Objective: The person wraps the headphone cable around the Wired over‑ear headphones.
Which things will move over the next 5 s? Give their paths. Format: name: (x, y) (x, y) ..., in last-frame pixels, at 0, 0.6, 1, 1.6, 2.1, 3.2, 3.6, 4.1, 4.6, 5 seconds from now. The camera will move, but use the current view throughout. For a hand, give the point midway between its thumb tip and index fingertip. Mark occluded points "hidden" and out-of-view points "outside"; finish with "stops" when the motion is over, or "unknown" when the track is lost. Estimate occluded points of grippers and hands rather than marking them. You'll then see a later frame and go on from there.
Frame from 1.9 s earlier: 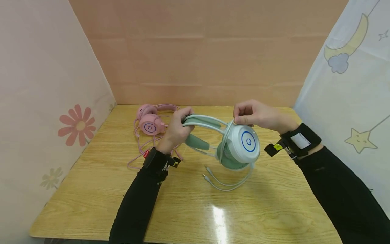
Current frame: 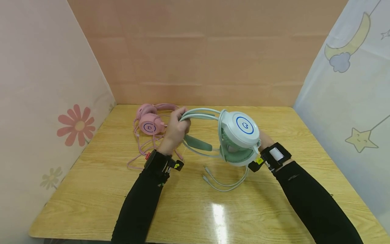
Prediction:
mint green wired headphones: (223, 136) (221, 132) (218, 121) (215, 117) (213, 110) (210, 116) (207, 117) (207, 118) (210, 119) (209, 120)
left hand: (191, 121) (189, 119) (184, 114) (181, 112) (181, 108) (181, 111) (182, 113) (184, 113) (189, 115) (191, 117)
right hand: (250, 135) (244, 142) (240, 137) (236, 144) (234, 147) (228, 157) (228, 158) (227, 154) (230, 151) (238, 155)

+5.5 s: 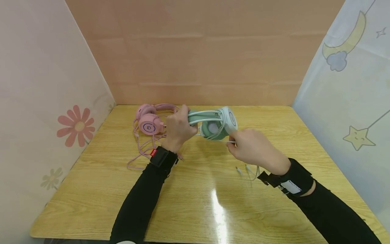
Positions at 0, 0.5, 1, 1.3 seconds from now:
right hand: (235, 147) (235, 138) (239, 130) unknown

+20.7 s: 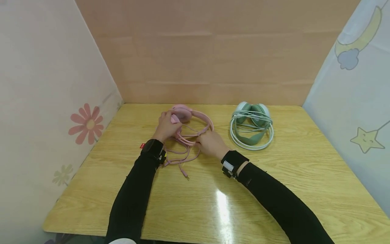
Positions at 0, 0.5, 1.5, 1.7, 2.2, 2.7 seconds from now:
pink wired headphones: (190, 125) (193, 128) (196, 133) (199, 134) (200, 135) (201, 132)
left hand: (180, 117) (181, 118) (185, 119) (187, 120) (187, 123) (183, 135)
right hand: (198, 146) (193, 152) (203, 128) (213, 121) (220, 137) (221, 135)

